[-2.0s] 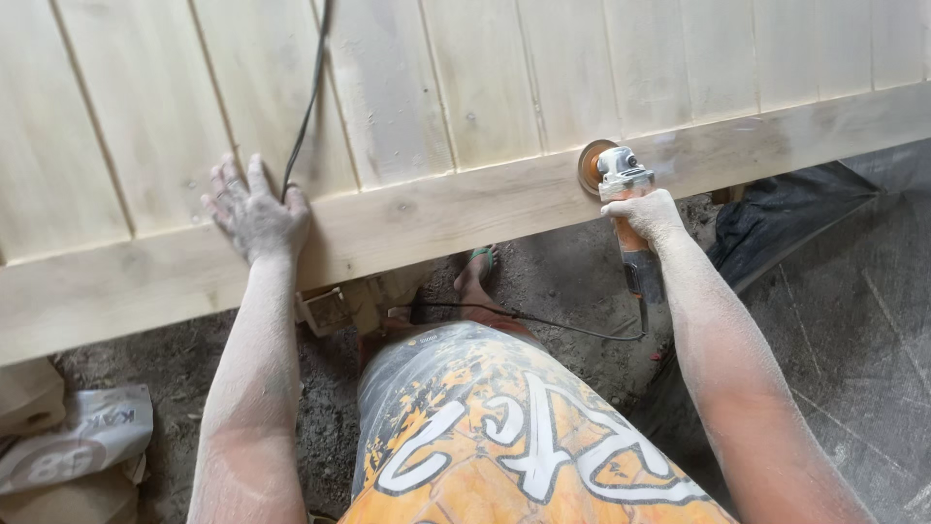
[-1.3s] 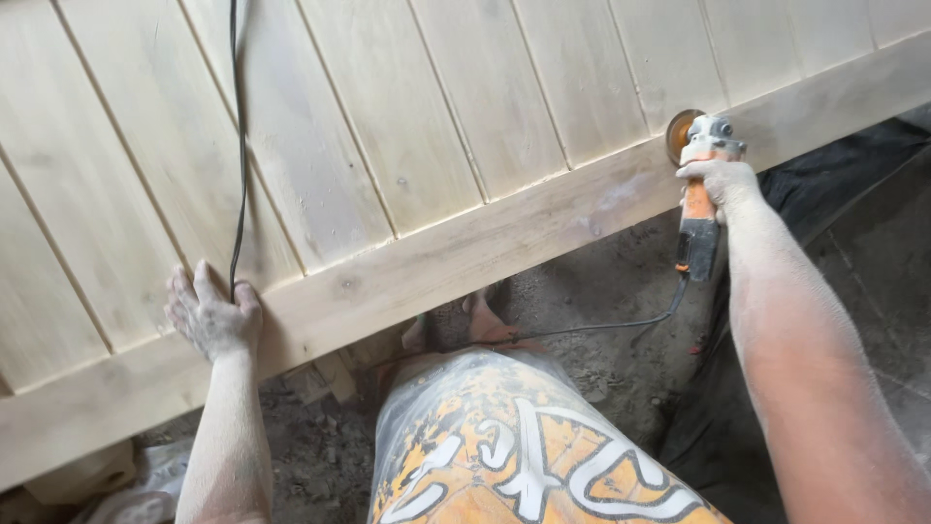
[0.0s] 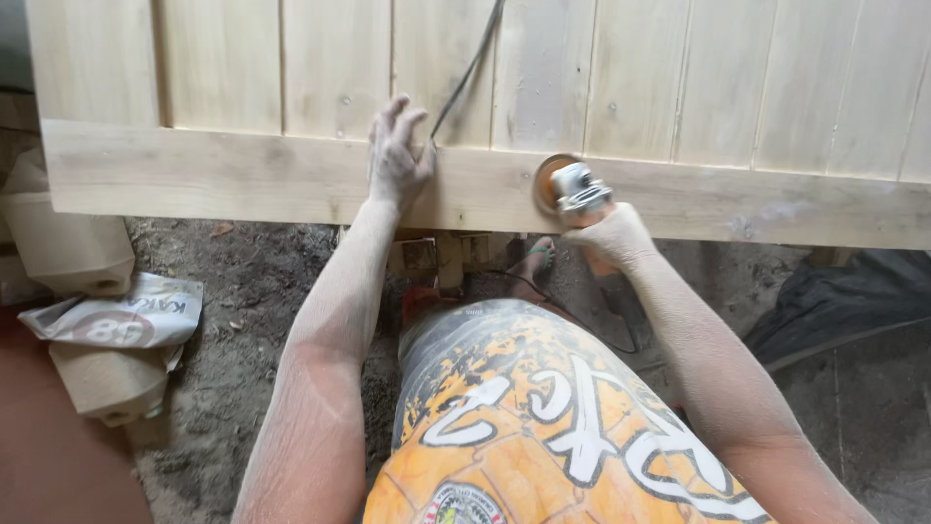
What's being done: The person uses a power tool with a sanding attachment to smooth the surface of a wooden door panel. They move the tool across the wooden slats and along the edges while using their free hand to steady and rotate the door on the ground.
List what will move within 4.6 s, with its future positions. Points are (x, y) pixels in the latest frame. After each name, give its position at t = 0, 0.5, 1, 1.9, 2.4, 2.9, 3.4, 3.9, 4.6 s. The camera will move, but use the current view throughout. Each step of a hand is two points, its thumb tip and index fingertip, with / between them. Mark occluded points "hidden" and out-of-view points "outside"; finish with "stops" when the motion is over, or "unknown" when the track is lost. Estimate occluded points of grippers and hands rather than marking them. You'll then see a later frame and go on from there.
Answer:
orange angle grinder with sanding disc: (589, 221) (683, 239) (623, 233) (603, 270) (538, 254) (640, 267) (473, 232) (612, 270) (771, 274)
black power cord: (433, 138) (392, 221) (392, 221) (305, 226) (316, 171) (319, 168) (318, 174) (350, 218) (522, 265)
left hand: (428, 141)/(422, 108) (404, 268)/(369, 242) (397, 297)/(384, 287) (284, 196)/(297, 197) (321, 165)/(314, 171) (320, 170)/(316, 179) (319, 168)/(316, 182) (357, 206)/(356, 222) (527, 273)/(528, 284)
right hand: (563, 244)/(574, 231) (664, 234)/(674, 228) (600, 234)/(613, 230) (580, 268)/(598, 260) (518, 272)/(535, 260) (619, 262)/(639, 255) (459, 258)/(479, 248) (586, 275)/(607, 264) (751, 259)/(765, 254)

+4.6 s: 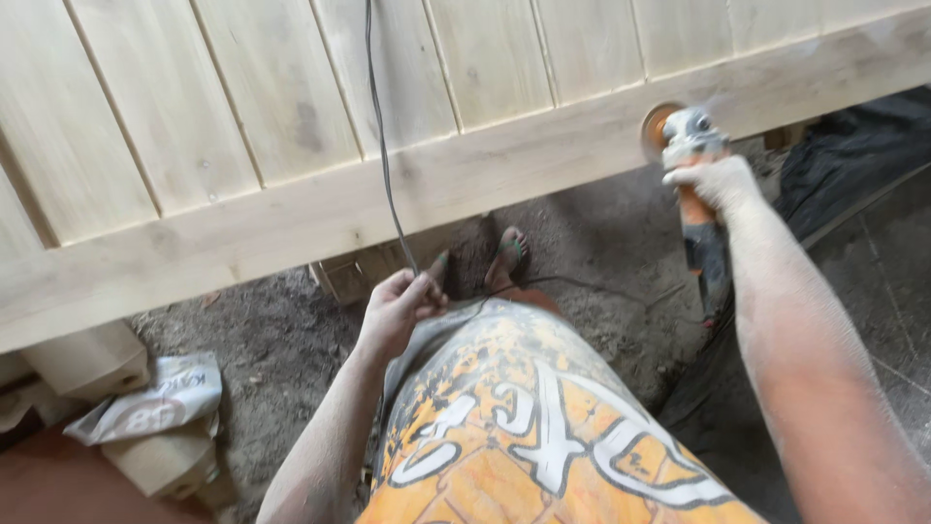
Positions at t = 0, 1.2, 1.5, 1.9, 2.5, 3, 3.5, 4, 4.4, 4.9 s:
orange angle grinder with sanding disc: (695, 186) (638, 200) (560, 212) (574, 210) (725, 172) (662, 155) (495, 181) (582, 168) (679, 142) (737, 116)
black power cord: (416, 271) (374, 188) (365, 143) (291, 164) (268, 174) (275, 174) (282, 169) (284, 172) stops
left hand: (424, 276)/(430, 286) (376, 163)/(341, 126) (361, 142)/(351, 128) (279, 161)/(282, 173) (271, 171)/(269, 180) (276, 173)/(272, 179) (276, 168)/(272, 174) (279, 170)/(275, 181) stops
right hand: (669, 178)/(686, 167) (613, 199)/(630, 188) (532, 223)/(549, 209) (549, 221)/(566, 204) (701, 161)/(713, 155) (639, 157)/(656, 147) (477, 209)/(496, 189) (554, 185)/(572, 165) (651, 148)/(670, 137) (714, 117)/(725, 106)

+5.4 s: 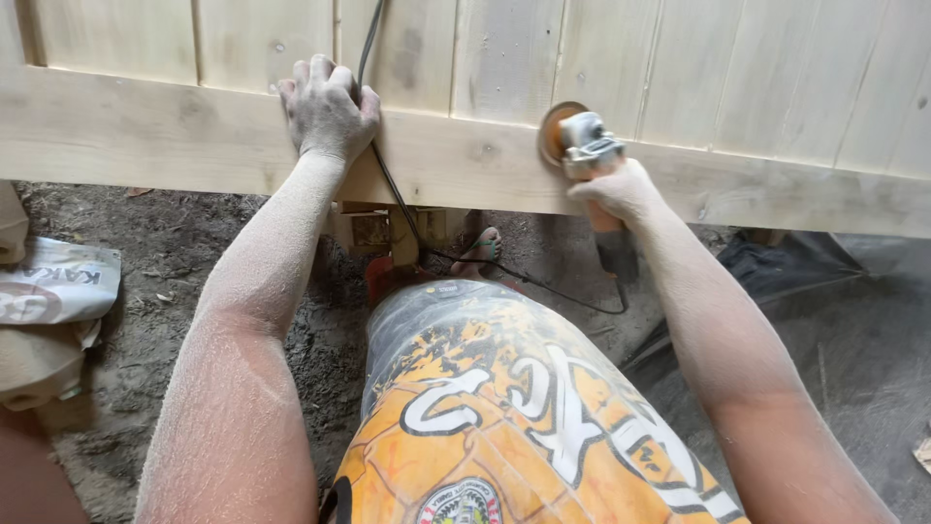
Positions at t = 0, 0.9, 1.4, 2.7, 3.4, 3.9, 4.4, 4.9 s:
orange angle grinder with sanding disc: (598, 182) (655, 197) (760, 213) (550, 216) (505, 179) (516, 200) (489, 194) (477, 180)
black power cord: (359, 99) (357, 89) (344, 86) (358, 94) (239, 129) (190, 118) (198, 127) (195, 131)
left hand: (359, 91)/(347, 95) (357, 90)/(348, 94) (350, 86)/(341, 100) (364, 90)/(353, 96) (239, 127)/(234, 137) (190, 121)/(186, 132) stops
right hand: (571, 197)/(590, 173) (627, 206)/(641, 191) (746, 205)/(751, 201) (532, 241)/(547, 216) (481, 195)/(500, 180) (495, 220)/(507, 205) (463, 221)/(483, 198) (448, 204)/(468, 182)

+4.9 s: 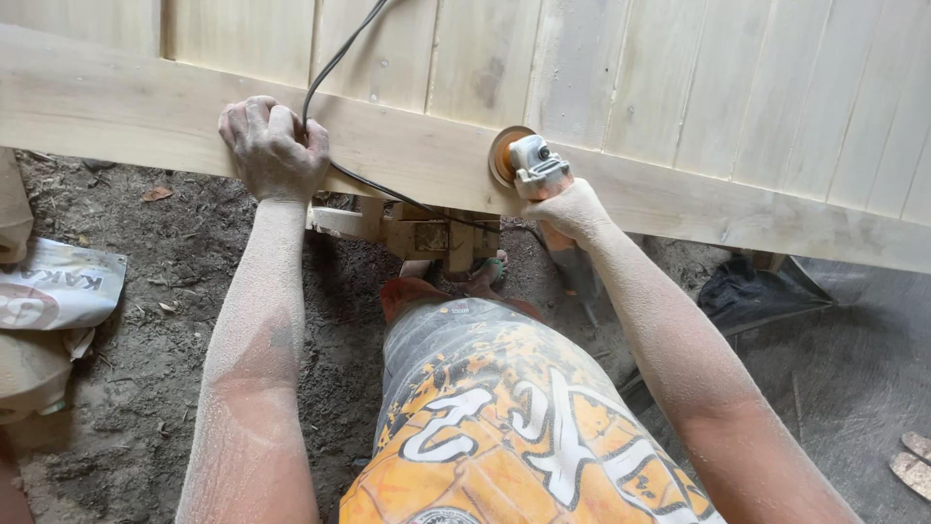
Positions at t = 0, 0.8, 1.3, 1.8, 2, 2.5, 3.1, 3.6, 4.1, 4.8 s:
orange angle grinder with sanding disc: (550, 196) (695, 235) (801, 250) (859, 255) (871, 268) (811, 273) (748, 256) (859, 282) (874, 286) (729, 258)
black power cord: (304, 131) (493, 170) (613, 192) (646, 187) (645, 188) (640, 196) (631, 209) (633, 198) (640, 193) (635, 200)
left hand: (298, 126)/(295, 135) (497, 182)/(482, 150) (624, 198)/(608, 157) (655, 198)/(642, 157) (653, 198)/(642, 157) (648, 199)/(636, 158) (638, 207)/(626, 171) (642, 198)/(632, 166) (642, 205)/(637, 173) (638, 204)/(632, 174)
right hand: (523, 216)/(538, 199) (677, 233)/(682, 232) (785, 248)/(787, 245) (848, 251)/(846, 248) (867, 259)/(865, 256) (797, 274)/(799, 265) (734, 273)/(737, 264) (848, 282)/(849, 277) (858, 280)/(861, 275) (716, 270)/(719, 259)

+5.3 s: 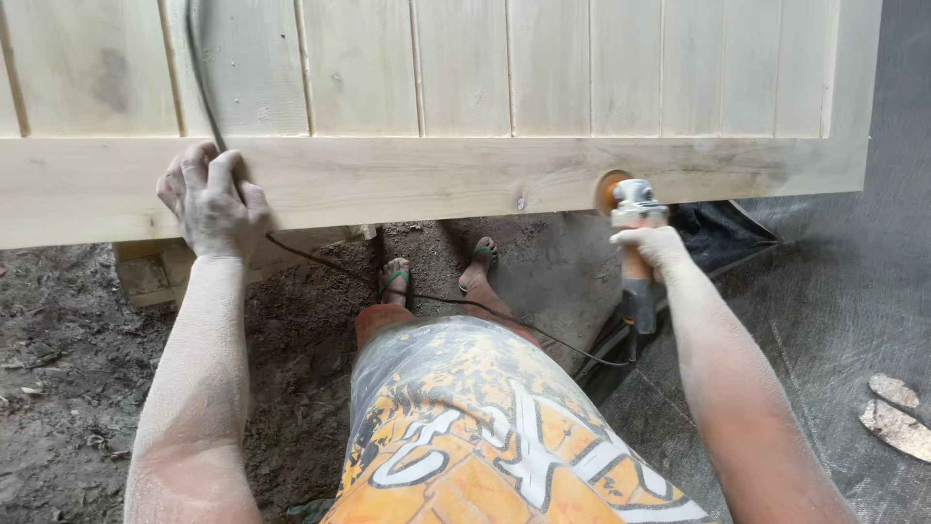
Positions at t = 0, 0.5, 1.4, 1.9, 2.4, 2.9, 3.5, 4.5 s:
orange angle grinder with sanding disc: (636, 240) (527, 230) (588, 248) (501, 215) (654, 193) (756, 189) (600, 179) (712, 183)
black power cord: (237, 182) (245, 190) (243, 192) (242, 191) (248, 178) (260, 169) (263, 180) (271, 171)
left hand: (238, 186)/(242, 177) (243, 190)/(243, 174) (242, 185)/(243, 174) (238, 186)/(242, 175) (249, 188)/(246, 163) (277, 177)/(258, 152) (275, 186)/(265, 160) (283, 182)/(273, 156)
right hand: (616, 240)/(627, 231) (503, 250)/(512, 225) (566, 237)/(575, 225) (485, 236)/(494, 217) (636, 199)/(645, 192) (742, 179)/(746, 176) (582, 193)/(592, 174) (694, 192)/(707, 184)

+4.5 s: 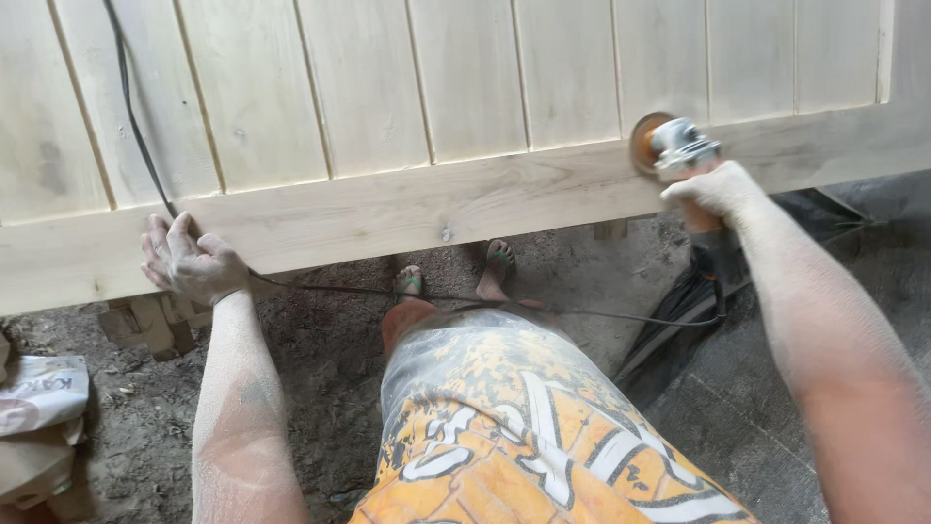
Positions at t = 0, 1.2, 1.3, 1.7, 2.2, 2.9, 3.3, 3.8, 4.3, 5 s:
orange angle grinder with sanding disc: (694, 186) (375, 245) (395, 244) (593, 224) (757, 196) (685, 196) (477, 205) (640, 219) (789, 192) (580, 213)
black power cord: (189, 233) (207, 242) (213, 234) (199, 238) (279, 244) (287, 230) (280, 219) (293, 229) stops
left hand: (201, 242)/(191, 217) (210, 244)/(198, 221) (220, 245)/(205, 223) (209, 245)/(202, 223) (289, 236)/(254, 209) (311, 222)/(258, 197) (308, 224)/(270, 195) (303, 228)/(275, 199) stops
right hand: (668, 200)/(692, 186) (366, 273)/(380, 249) (391, 279)/(406, 257) (566, 237)/(585, 223) (730, 195)/(741, 184) (664, 205)/(677, 189) (464, 234)/(480, 209) (613, 234)/(630, 213) (767, 188)/(777, 178) (562, 234)/(579, 212)

